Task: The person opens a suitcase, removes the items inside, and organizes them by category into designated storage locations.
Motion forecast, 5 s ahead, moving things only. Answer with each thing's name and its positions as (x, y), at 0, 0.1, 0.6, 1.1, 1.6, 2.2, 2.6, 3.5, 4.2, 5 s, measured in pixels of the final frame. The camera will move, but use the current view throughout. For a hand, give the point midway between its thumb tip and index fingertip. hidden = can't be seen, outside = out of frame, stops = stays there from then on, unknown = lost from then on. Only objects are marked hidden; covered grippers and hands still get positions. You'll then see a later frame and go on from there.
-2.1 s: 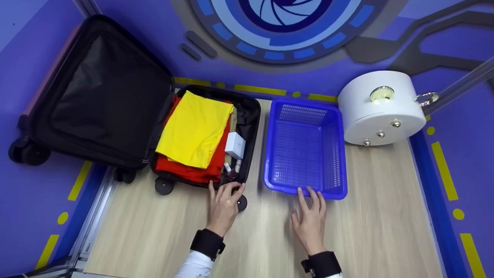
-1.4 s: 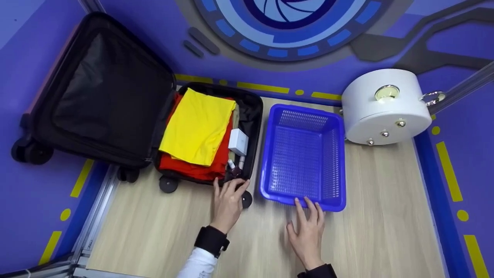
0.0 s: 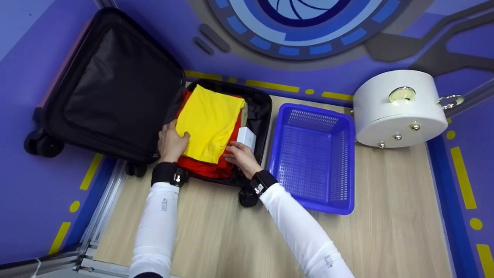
folded yellow garment: (209, 124) (209, 124) (212, 123) (210, 126) (218, 128) (294, 130) (313, 152) (304, 159) stops
left hand: (185, 129) (185, 130) (190, 135) (197, 135) (205, 130) (273, 140) (299, 156) (298, 185) (227, 142) (187, 148)
right hand: (232, 147) (232, 147) (220, 148) (224, 148) (244, 137) (319, 144) (334, 163) (322, 175) (277, 155) (236, 159)

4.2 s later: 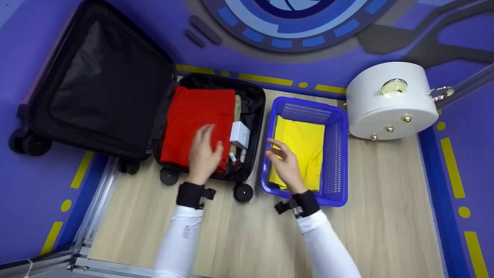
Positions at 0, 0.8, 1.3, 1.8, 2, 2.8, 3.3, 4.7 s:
folded red garment: (199, 126) (199, 126) (202, 128) (204, 127) (204, 127) (211, 127) (221, 126) (250, 124)
left hand: (221, 137) (180, 144) (186, 145) (186, 136) (188, 132) (200, 130) (206, 129) (236, 132)
right hand: (271, 149) (230, 154) (227, 154) (226, 156) (229, 155) (236, 148) (250, 140) (275, 138)

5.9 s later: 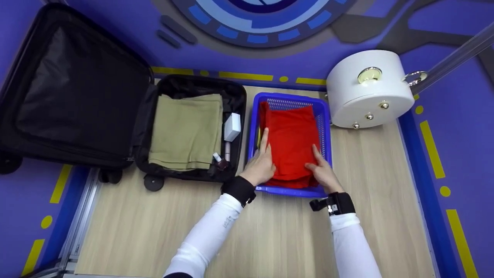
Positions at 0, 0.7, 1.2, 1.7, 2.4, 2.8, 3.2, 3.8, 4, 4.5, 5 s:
folded khaki garment: (187, 131) (187, 131) (187, 131) (187, 131) (187, 131) (187, 131) (189, 132) (189, 131) (189, 133) (191, 129) (210, 119)
left hand: (273, 157) (280, 180) (284, 181) (239, 149) (175, 139) (173, 143) (173, 146) (173, 142) (179, 142) (177, 134) (192, 128)
right hand: (313, 156) (314, 172) (309, 173) (290, 158) (224, 146) (217, 151) (212, 152) (209, 151) (210, 149) (218, 140) (246, 130)

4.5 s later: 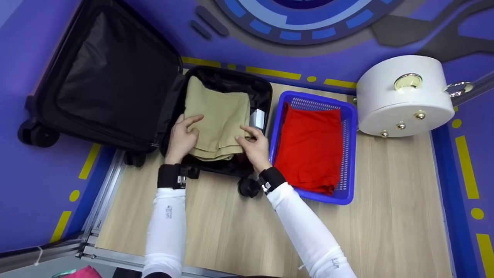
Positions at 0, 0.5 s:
folded khaki garment: (217, 121) (238, 114)
left hand: (202, 125) (218, 121)
right hand: (241, 135) (270, 128)

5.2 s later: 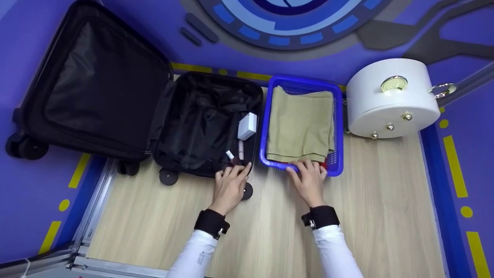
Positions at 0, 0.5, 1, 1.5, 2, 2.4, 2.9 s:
right hand: (291, 169) (292, 166) (324, 154) (376, 117) (430, 91) (434, 88) (431, 94)

